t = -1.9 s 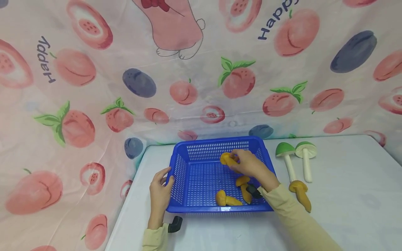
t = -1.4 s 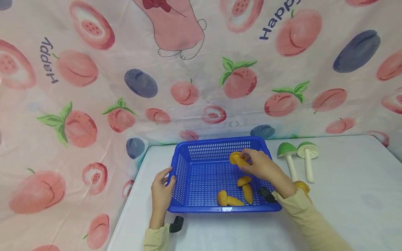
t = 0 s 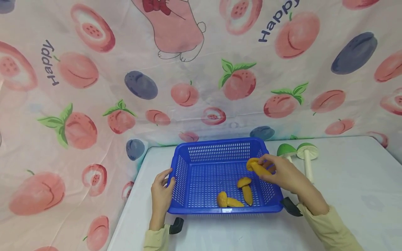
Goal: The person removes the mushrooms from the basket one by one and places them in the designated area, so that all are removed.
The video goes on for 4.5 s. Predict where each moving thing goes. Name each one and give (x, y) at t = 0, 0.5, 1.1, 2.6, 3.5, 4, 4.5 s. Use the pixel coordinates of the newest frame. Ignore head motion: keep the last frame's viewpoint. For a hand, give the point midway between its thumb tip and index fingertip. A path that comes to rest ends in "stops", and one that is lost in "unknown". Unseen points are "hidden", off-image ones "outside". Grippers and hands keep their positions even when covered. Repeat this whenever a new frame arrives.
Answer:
yellow toy mushroom: (258, 169) (264, 171) (275, 172) (309, 181) (318, 188) (320, 192) (322, 195)
right hand: (259, 171) (264, 173) (274, 174) (307, 180) (318, 188) (320, 192) (322, 196)

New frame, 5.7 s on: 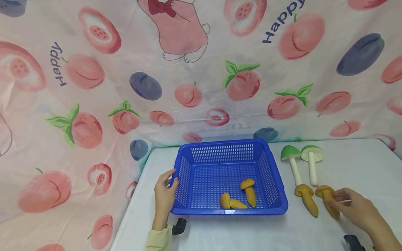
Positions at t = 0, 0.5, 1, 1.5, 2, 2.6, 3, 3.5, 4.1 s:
right hand: (331, 200) (326, 191) (311, 184) (297, 180) (289, 178) (278, 175) (270, 173) (260, 173) (251, 172)

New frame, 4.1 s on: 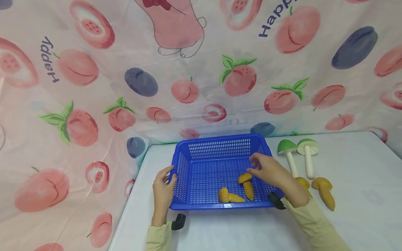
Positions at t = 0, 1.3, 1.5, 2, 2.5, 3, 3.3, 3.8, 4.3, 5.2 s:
yellow toy mushroom: (247, 185) (247, 185) (247, 185) (248, 187) (248, 186) (249, 186) (249, 184) (250, 177) (257, 174) (276, 170)
right hand: (249, 167) (241, 171) (241, 172) (242, 176) (244, 177) (244, 178) (243, 176) (244, 168) (251, 165) (270, 159)

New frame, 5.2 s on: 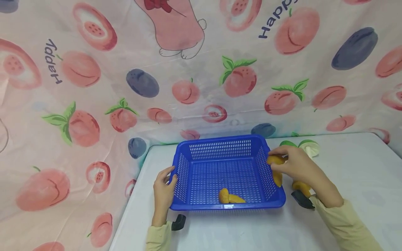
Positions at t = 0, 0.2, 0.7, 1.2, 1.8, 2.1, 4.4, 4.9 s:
yellow toy mushroom: (276, 171) (282, 171) (295, 172) (310, 175) (326, 177) (330, 179) (342, 191) (342, 191)
right hand: (270, 160) (276, 160) (287, 162) (304, 165) (319, 169) (323, 171) (330, 172) (313, 165)

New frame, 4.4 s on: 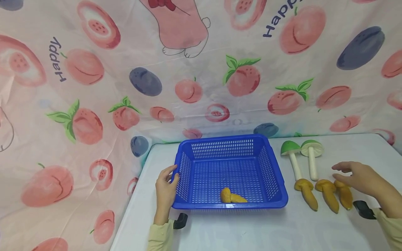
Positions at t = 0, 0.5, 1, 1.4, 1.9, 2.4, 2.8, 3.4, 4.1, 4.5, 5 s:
right hand: (333, 173) (316, 166) (294, 163) (281, 160) (268, 160) (256, 162) (246, 164) (236, 170) (227, 181) (226, 184) (225, 188)

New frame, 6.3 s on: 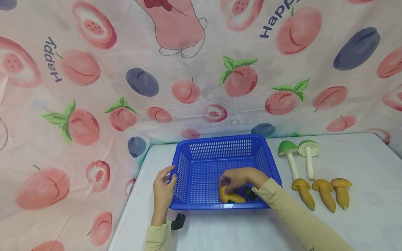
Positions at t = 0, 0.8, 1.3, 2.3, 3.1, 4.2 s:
yellow toy mushroom: (231, 196) (239, 182) (248, 173) (262, 166) (275, 161) (297, 158)
right hand: (224, 191) (232, 176) (243, 167) (260, 159) (272, 154) (294, 151)

